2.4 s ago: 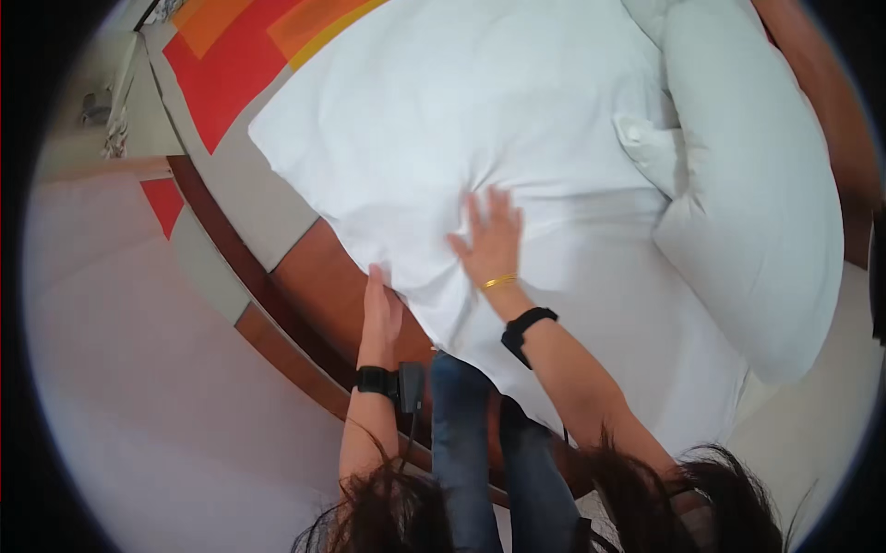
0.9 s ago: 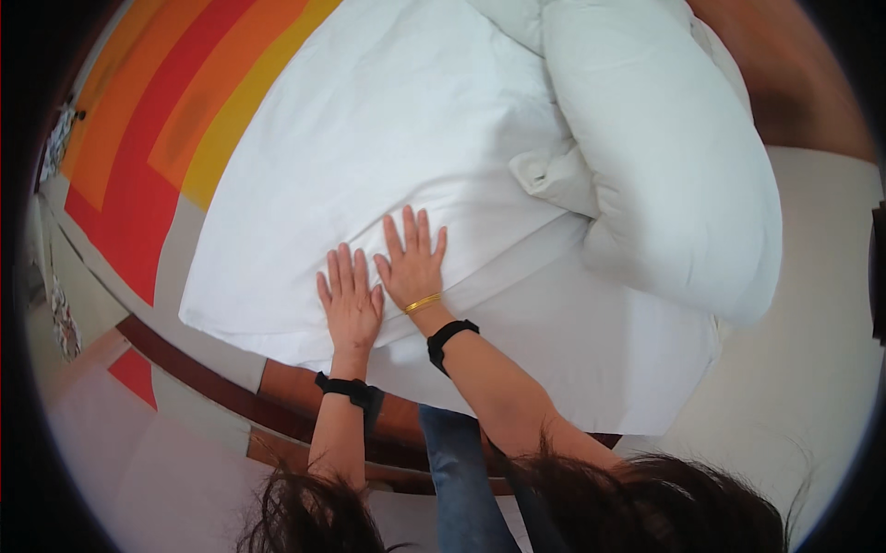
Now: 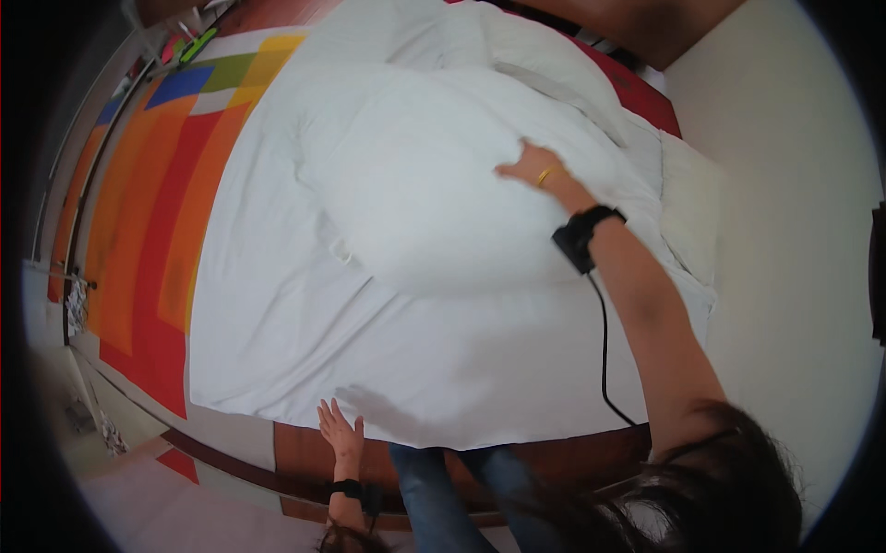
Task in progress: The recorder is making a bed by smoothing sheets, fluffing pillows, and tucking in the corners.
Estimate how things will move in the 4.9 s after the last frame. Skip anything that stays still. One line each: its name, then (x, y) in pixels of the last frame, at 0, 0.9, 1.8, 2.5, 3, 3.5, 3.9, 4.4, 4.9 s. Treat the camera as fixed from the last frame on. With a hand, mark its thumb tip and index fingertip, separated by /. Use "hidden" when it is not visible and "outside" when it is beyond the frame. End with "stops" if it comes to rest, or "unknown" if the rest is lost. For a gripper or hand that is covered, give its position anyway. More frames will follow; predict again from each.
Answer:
white duvet: (443, 187) (488, 238) (475, 240) (479, 220) (523, 194) stops
left hand: (360, 421)/(331, 399) (493, 344)/(472, 299) (490, 339)/(469, 295) (480, 422)/(467, 390) (286, 488)/(277, 480) (193, 490)/(191, 486) (137, 473)/(137, 471) (97, 391)/(100, 391) (96, 294)/(100, 297)
right hand: (496, 174)/(525, 144) (548, 313)/(547, 295) (569, 210)/(576, 192) (593, 310)/(602, 289) (567, 423)/(574, 413) (539, 388)/(542, 386) (279, 271)/(286, 270) (307, 372)/(314, 368) (235, 404)/(251, 408)

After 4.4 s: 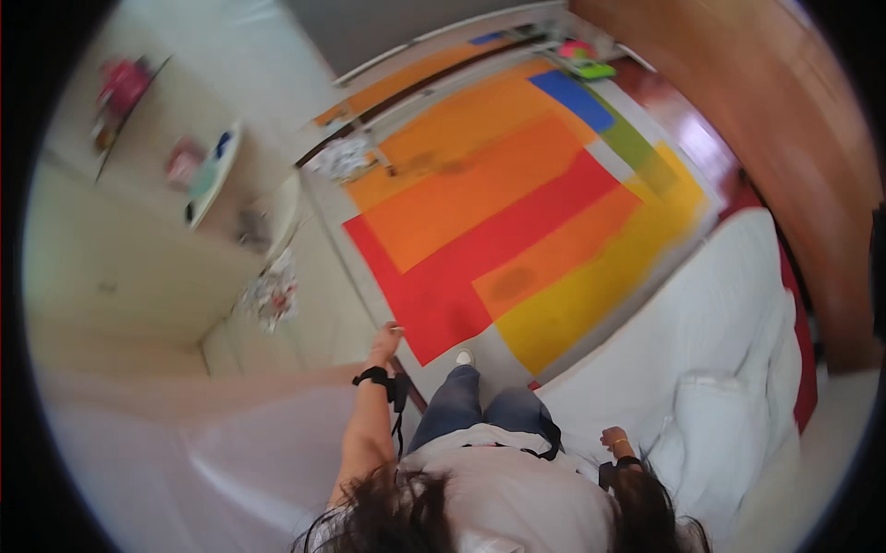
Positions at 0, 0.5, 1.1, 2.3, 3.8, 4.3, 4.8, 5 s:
white pillow: (782, 366) (782, 366) (782, 366) (782, 366) (766, 323) (750, 274) (795, 405) (795, 439)
left hand: (399, 331)/(392, 326) (459, 255)/(456, 258) (670, 174)/(666, 175) (725, 206)/(722, 207) (759, 249)/(747, 258) (768, 256)/(758, 268) (846, 318)/(845, 328) (807, 324)/(800, 330)
right hand: (599, 437)/(602, 437) (580, 443)/(578, 447) (680, 299)/(678, 304) (725, 253)/(723, 259) (767, 296)/(765, 301) (758, 236)/(753, 251) (824, 372)/(820, 386) (801, 377)/(796, 382)

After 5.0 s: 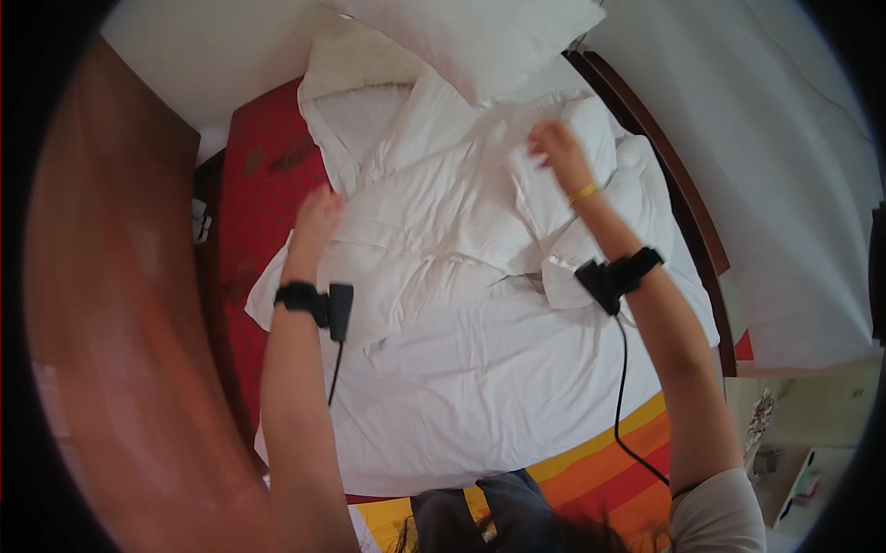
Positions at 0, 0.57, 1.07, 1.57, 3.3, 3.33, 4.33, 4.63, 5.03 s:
white bed sheet: (471, 373) (471, 373) (471, 373) (471, 373) (471, 373) (471, 373) (471, 373) (471, 373) (497, 268)
white duvet: (457, 221) (457, 221) (451, 240) (530, 128) (575, 287) (587, 279) (628, 252) (625, 263) (634, 270)
white pillow: (478, 35) (481, 79) (481, 79) (481, 79) (481, 79) (481, 79) hidden hidden hidden
left hand: (325, 187)/(334, 190) (406, 382)/(382, 365) (415, 369)/(396, 344) (352, 264)/(359, 255) (651, 245)/(641, 239) (686, 237)/(676, 230) (611, 299)/(614, 285) (485, 334)/(489, 313) (492, 302)/(489, 299)
right hand: (545, 132)/(540, 134) (374, 335)/(359, 320) (366, 318)/(362, 304) (540, 177)/(535, 174) (696, 446)/(684, 439) (702, 448)/(692, 440) (629, 291)/(663, 287) (639, 275)/(676, 264) (664, 260)/(692, 241)

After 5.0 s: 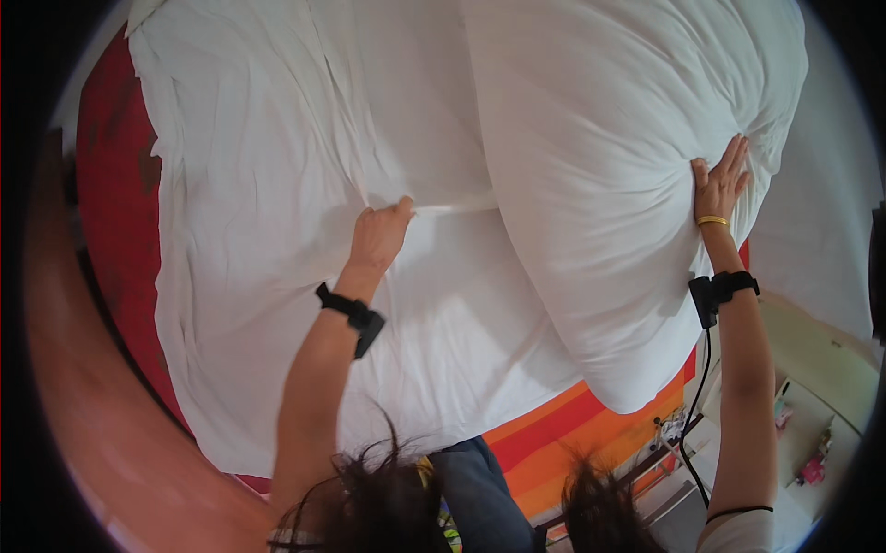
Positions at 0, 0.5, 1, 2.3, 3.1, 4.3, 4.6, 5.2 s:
white bed sheet: (374, 180) (373, 188) (330, 216) (451, 248) (456, 226) (436, 301) (421, 290) (386, 306)
white duvet: (623, 152) (619, 158) (611, 160) (629, 473) stops
left hand: (402, 218)/(396, 214) (369, 261)/(365, 260) (358, 272)/(358, 259) (303, 219)/(277, 206) (259, 345)/(227, 335) (282, 452)/(266, 445) (330, 484)/(324, 472) (269, 425)/(269, 419)
right hand: (691, 152)/(737, 135) (694, 157)/(738, 141) (660, 164)/(720, 150) (495, 299)/(530, 281) unknown

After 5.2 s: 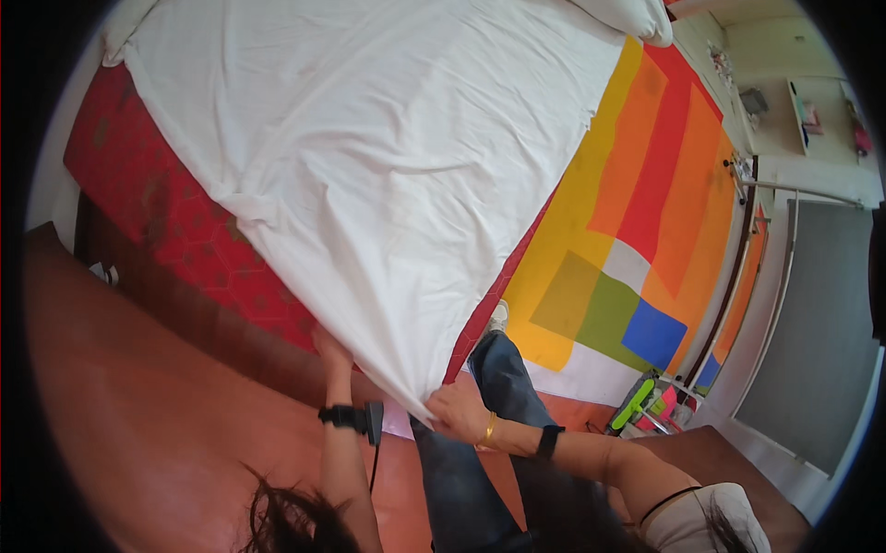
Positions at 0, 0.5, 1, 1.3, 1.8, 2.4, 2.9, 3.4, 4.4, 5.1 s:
white bed sheet: (374, 118) (397, 153) (395, 157) (396, 161) (396, 158) (413, 144) (389, 132) (379, 118) (380, 116) (364, 131)
left hand: (339, 321)/(339, 320) (311, 342)/(323, 335) (320, 332)/(316, 330) (305, 317)/(296, 318) (289, 333)/(285, 337) (302, 330)/(310, 329) (291, 301)/(300, 300) (289, 323)/(295, 317) (298, 348)/(300, 341) (257, 329)/(263, 323)
right hand: (434, 415)/(434, 405) (465, 466)/(454, 461) (446, 427)/(441, 425) (462, 396)/(465, 390) (515, 323)/(518, 328) (529, 317)/(535, 317) (439, 254)/(454, 223) (351, 221)/(367, 246) (361, 244)/(372, 259) (536, 224)/(556, 229)

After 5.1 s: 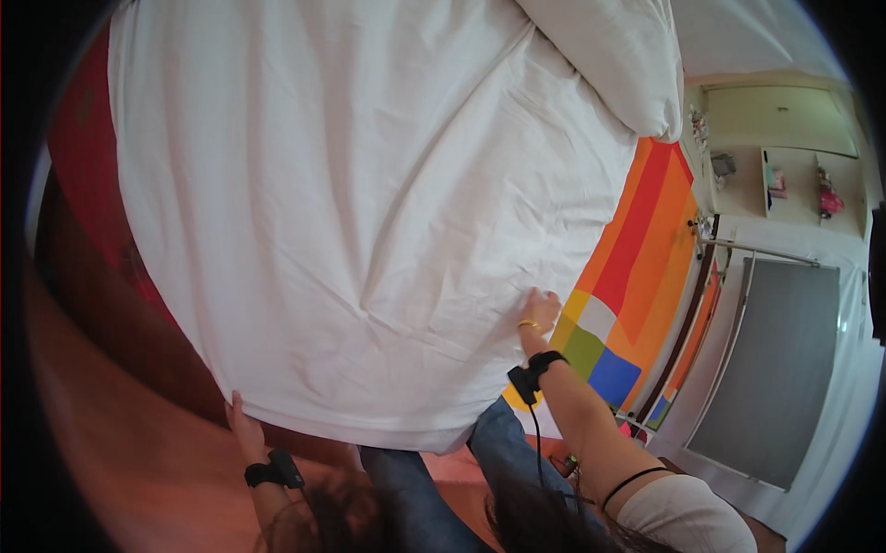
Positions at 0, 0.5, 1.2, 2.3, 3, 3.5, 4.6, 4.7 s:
white bed sheet: (367, 173) (363, 194) (383, 199) (365, 227) (401, 186) (396, 202) (338, 186) (322, 188)
left hand: (230, 395)/(232, 384) (266, 411)/(265, 406) unknown
right hand: (532, 290)/(548, 295) (563, 335)/(562, 343) (522, 373)/(512, 378) (470, 428)/(455, 431) (433, 450)/(430, 449) (427, 453)/(430, 455) (370, 337)/(379, 301) (338, 308)/(350, 270)

